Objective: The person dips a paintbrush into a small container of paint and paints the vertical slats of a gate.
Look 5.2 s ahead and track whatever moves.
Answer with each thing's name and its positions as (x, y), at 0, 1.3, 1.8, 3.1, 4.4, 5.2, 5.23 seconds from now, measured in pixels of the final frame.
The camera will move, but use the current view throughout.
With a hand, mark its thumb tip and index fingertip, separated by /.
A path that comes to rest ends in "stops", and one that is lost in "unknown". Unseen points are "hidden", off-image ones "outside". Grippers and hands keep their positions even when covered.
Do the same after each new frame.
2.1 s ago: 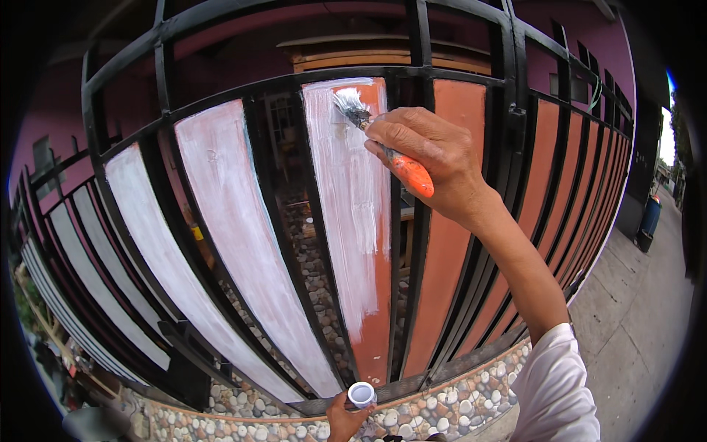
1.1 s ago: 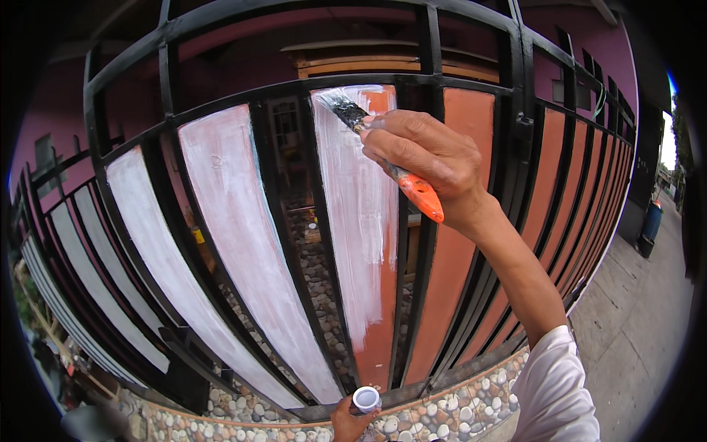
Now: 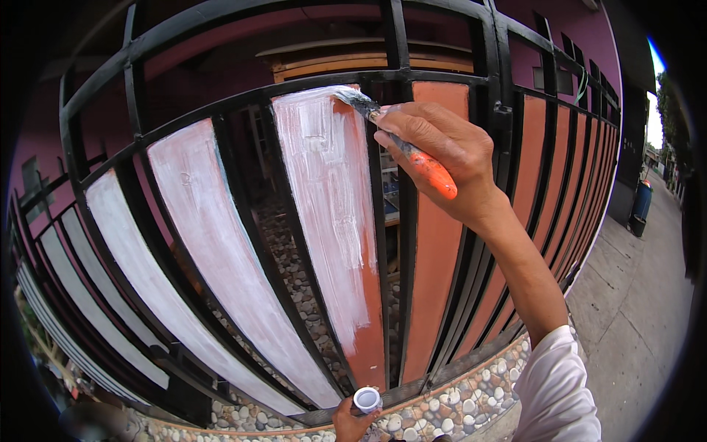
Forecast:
paintbrush with orange-tipped handle: (398, 139) (415, 118) (407, 151) (414, 202) (414, 238) (379, 183) (376, 201)
right hand: (391, 144)/(383, 125) (388, 113)/(398, 103) (395, 153)/(385, 133) (392, 192)/(400, 193) (396, 241)/(401, 236) (380, 196)/(371, 189) (380, 204)/(369, 197)

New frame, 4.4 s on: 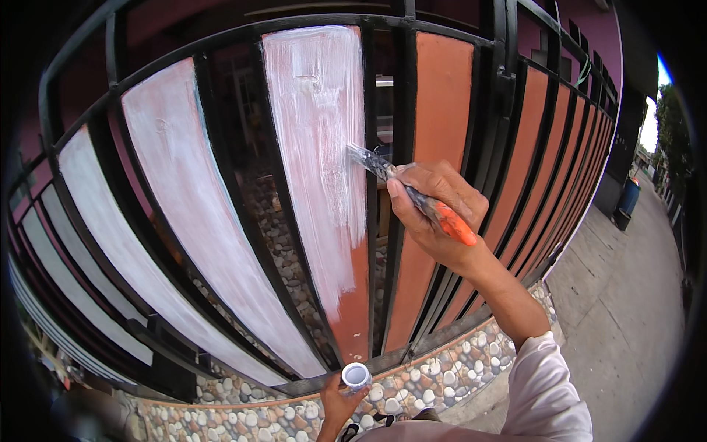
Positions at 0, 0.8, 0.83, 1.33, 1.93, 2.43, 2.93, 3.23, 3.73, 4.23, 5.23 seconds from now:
paintbrush with orange-tipped handle: (411, 193) (376, 129) (371, 149) (350, 138) (329, 106) (320, 109) (347, 277) (338, 145) (356, 239) (383, 146) (364, 267)
right hand: (390, 196)/(397, 190) (376, 144)/(368, 134) (375, 153)/(366, 144) (357, 135)/(338, 133) (331, 102)/(317, 93) (331, 113)/(311, 105) (357, 282)/(341, 271) (322, 155)/(321, 141) (360, 246)/(349, 237) (380, 154)/(373, 139) (370, 284)/(359, 263)

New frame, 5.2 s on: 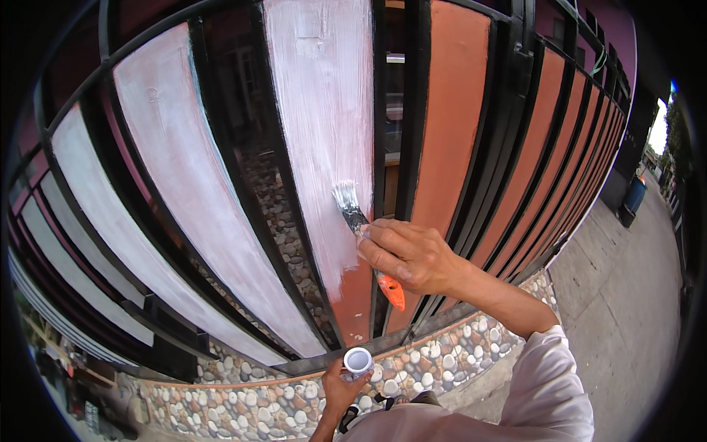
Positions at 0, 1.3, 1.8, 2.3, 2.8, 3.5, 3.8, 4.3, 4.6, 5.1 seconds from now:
paintbrush with orange-tipped handle: (369, 245) (365, 279) (383, 249) (426, 342) (448, 338) (418, 211) (386, 317) (369, 351) (363, 355) (376, 353)
small white paint container: (357, 362) (349, 368) (345, 369) (342, 377) (365, 386) (337, 365) (329, 358) (347, 363) (349, 365) (354, 367)
left hand: (370, 373)/(352, 360) (361, 379)/(345, 365) (359, 380)/(342, 368) (355, 390)/(335, 374) (376, 393)/(359, 381) (349, 377)/(331, 357) (340, 369)/(322, 349) (351, 374)/(337, 351) (353, 377)/(340, 352) (358, 379)/(344, 354)
right hand: (374, 264)/(363, 241) (373, 293)/(365, 279) (377, 265)/(372, 249) (427, 333)/(427, 339) (448, 338)/(453, 331) (419, 219)/(426, 202) (376, 321)/(383, 314) (350, 354)/(360, 353) (346, 358)/(356, 347) (359, 357)/(369, 356)

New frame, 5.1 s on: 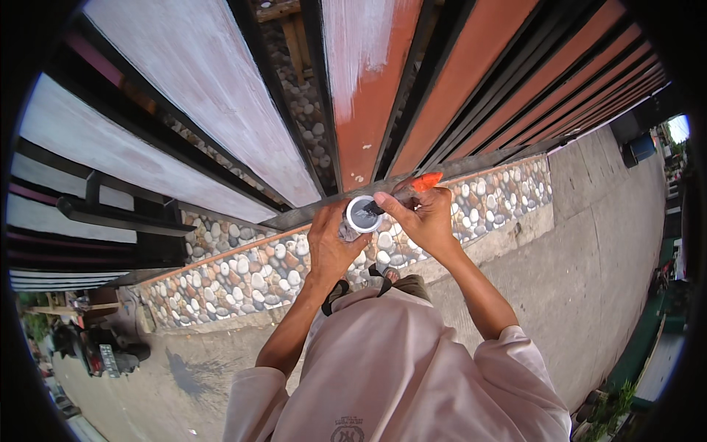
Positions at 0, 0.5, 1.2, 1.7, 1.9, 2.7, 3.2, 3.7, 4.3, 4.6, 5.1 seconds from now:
paintbrush with orange-tipped handle: (398, 197) (433, 187) (397, 162) (423, 94) (397, 145) (489, 8) hidden hidden hidden hidden hidden
small white paint container: (362, 217) (358, 204) (331, 223) (332, 224) (332, 226) (333, 222) (335, 219) (334, 213) (335, 216) (337, 215) (338, 221)
left hand: (367, 232)/(350, 199) (370, 220)/(351, 196) (343, 236)/(329, 217) (347, 238)/(329, 218) (347, 239)/(331, 220) (349, 235)/(331, 216) (352, 234)/(331, 215) (349, 228)/(330, 209) (350, 229)/(330, 210) (352, 229)/(332, 212) (353, 235)/(335, 216)
right hand: (375, 201)/(387, 201) (428, 177)/(425, 182) (388, 158)/(396, 148) (407, 93)/(424, 81) (387, 146)/(395, 137) outside unknown

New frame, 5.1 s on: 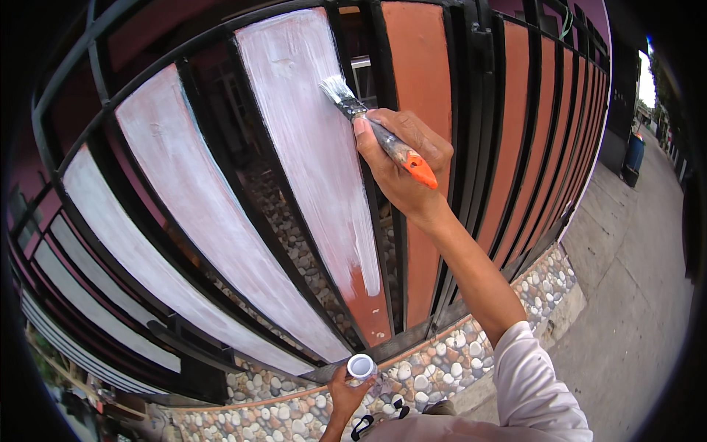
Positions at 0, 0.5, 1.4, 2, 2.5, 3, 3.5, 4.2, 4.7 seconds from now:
paintbrush with orange-tipped handle: (378, 130) (381, 186) (388, 287) (393, 323) (393, 300) (403, 350) (398, 348) (393, 338) (396, 336)
small white paint container: (360, 368) (361, 374) (366, 384) (366, 394) (366, 392) (360, 398) (356, 395) stops
left hand: (373, 377)/(357, 365) (375, 384)/(358, 373) (379, 393)/(363, 380) (379, 402)/(362, 391) (379, 401)/(363, 389) (369, 407)/(360, 393) (369, 404)/(356, 389) (361, 406)/(352, 390) (361, 407)/(352, 390)
right hand: (359, 125)/(367, 118) (366, 183)/(374, 173) (382, 288)/(386, 281) (392, 325)/(393, 319) (389, 300)/(392, 293) (397, 349)/(401, 346) (395, 346)/(396, 344) (389, 337)/(392, 332) (390, 331)/(393, 327)

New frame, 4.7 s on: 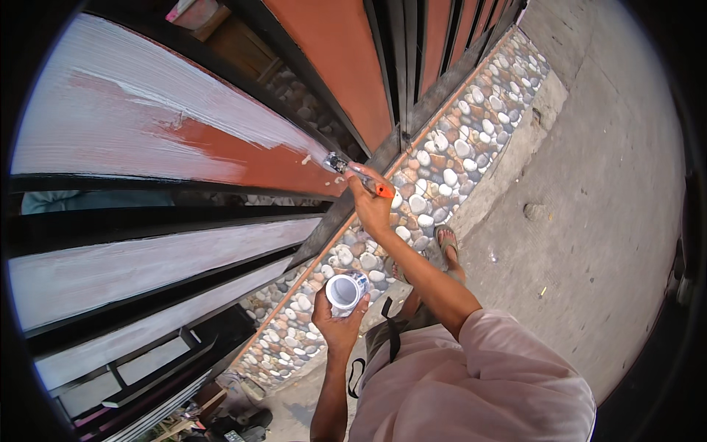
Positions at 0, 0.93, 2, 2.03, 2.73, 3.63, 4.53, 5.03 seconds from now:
paintbrush with orange-tipped handle: (359, 177) (359, 184) (344, 180) (340, 176) (337, 276) (373, 244) (337, 194) (272, 157)
small white paint container: (345, 292) (350, 302) (342, 292) (339, 290) (313, 257) (320, 248) (289, 276) hidden
left hand: (362, 297)/(339, 281) (369, 308)/(346, 296) (358, 297)/(335, 283) (355, 297)/(332, 282) (325, 268)/(294, 241) (336, 262)/(303, 234) (307, 287)/(287, 270) unknown
right hand: (347, 174)/(350, 165) (352, 180)/(354, 173) (337, 179)/(338, 172) (331, 175)/(334, 167) (313, 283)/(318, 269) (359, 249)/(358, 237) (328, 189)/(332, 179) (270, 170)/(273, 152)

